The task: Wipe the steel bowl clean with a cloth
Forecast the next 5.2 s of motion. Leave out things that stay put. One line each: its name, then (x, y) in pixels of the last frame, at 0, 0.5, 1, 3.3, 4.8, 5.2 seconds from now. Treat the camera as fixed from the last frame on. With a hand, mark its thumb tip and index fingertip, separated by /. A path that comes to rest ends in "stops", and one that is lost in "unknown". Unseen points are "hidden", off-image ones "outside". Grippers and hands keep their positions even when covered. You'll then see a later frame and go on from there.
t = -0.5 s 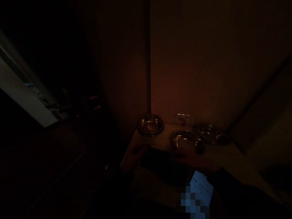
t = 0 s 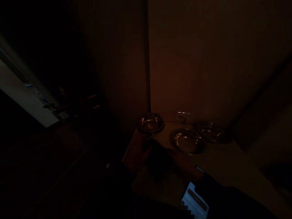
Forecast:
dark green cloth: (158, 160) (157, 172) (158, 167) hidden hidden hidden
shallow steel bowl: (188, 142) (188, 142) (188, 142) (192, 142) (191, 148) (191, 148)
shallow steel bowl: (213, 133) (213, 133) (213, 133) (213, 133) (212, 132) (217, 127)
left hand: (153, 146)/(150, 136) (151, 166)/(147, 156) (152, 158)/(148, 147) (179, 135)/(178, 132) (201, 126)/(199, 128) (205, 121)/(204, 121)
right hand: (161, 152)/(156, 152) (168, 162)/(165, 152) (174, 155)/(169, 152) (208, 151)/(206, 159) (229, 134)/(228, 137) (236, 129)/(232, 131)

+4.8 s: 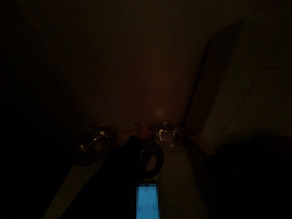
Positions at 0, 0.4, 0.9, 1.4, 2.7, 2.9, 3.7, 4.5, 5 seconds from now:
shallow steel bowl: (168, 134) (169, 129) (158, 133) (146, 151) (147, 159) (147, 159) (152, 155) (166, 136) (166, 134)
left hand: (156, 131)/(154, 134) (157, 126)/(157, 126) (143, 131)/(143, 132) (128, 148)/(127, 152) (129, 160)/(130, 164) (130, 160)/(132, 162) (138, 155)/(138, 155) (156, 136)/(154, 134) (157, 134)/(155, 131)
right hand: (182, 132)/(182, 135) (185, 127)/(182, 129) (176, 128)/(174, 131) (164, 139)/(163, 145) (164, 150)/(165, 154) (164, 150)/(162, 154) (168, 147)/(164, 145) (180, 135)/(178, 130) unknown

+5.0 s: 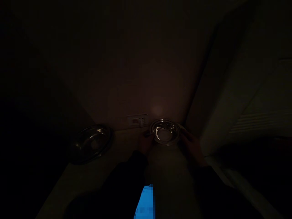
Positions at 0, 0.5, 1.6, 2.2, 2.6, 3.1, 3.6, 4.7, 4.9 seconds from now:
dark green cloth: hidden hidden outside outside outside (98, 204) (96, 213) (115, 180) (123, 175)
left hand: (155, 133)/(153, 130) (152, 133)/(147, 131) (127, 212)/(131, 196) (125, 213)/(129, 199) outside/(90, 213) (78, 209)/(77, 193) (75, 218)/(72, 196) (97, 169)/(107, 160) (102, 174)/(111, 158)

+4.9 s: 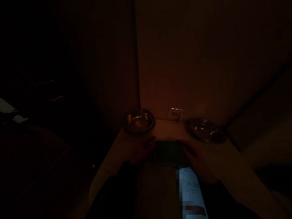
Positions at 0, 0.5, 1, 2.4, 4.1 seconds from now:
dark green cloth: (169, 153) (164, 152) (165, 156) (157, 182) (158, 177)
left hand: (157, 144)/(156, 136) (156, 143)/(153, 138) (156, 145)/(154, 143) (133, 132)/(135, 138) (122, 123)/(124, 120)
right hand: (181, 144)/(175, 141) (179, 148)/(172, 140) (176, 149)/(171, 143) (163, 172)/(151, 167) (151, 117)/(153, 117)

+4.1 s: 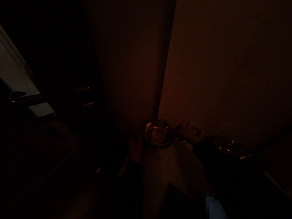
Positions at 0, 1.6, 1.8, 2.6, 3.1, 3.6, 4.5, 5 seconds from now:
dark green cloth: (178, 203) (178, 203) (178, 203) (178, 203) (178, 203) (178, 203) (178, 203) outside
shallow steel bowl: (157, 133) (156, 130) (156, 126) (176, 142) (201, 158) (209, 161) (216, 167) (232, 175)
left hand: (140, 133)/(141, 130) (135, 130)/(137, 126) (138, 130)/(141, 129) (147, 135)/(150, 131) (175, 152)/(172, 142) (176, 153)/(172, 149) (179, 176)/(174, 169) (183, 197)/(168, 190)
right hand: (169, 130)/(170, 129) (171, 125)/(170, 127) (175, 126)/(176, 128) (197, 139)/(193, 133) (224, 154)/(216, 151) (224, 160)/(216, 158) (221, 159)/(215, 152) (225, 163)/(217, 156)

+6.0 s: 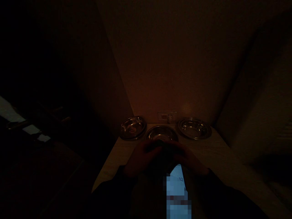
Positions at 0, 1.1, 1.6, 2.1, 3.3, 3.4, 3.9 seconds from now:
dark green cloth: (163, 156) (179, 138) (186, 141) (184, 138) (167, 154) stops
shallow steel bowl: (162, 134) (162, 134) (154, 137) (151, 139) (156, 144) stops
left hand: (162, 148)/(161, 143) (143, 132)/(145, 130) (146, 134)/(148, 134) (147, 136)/(152, 133) (149, 138)/(154, 137) stops
right hand: (170, 155)/(163, 143) (188, 133)/(185, 129) (191, 142)/(189, 136) (185, 129)/(187, 126) unknown

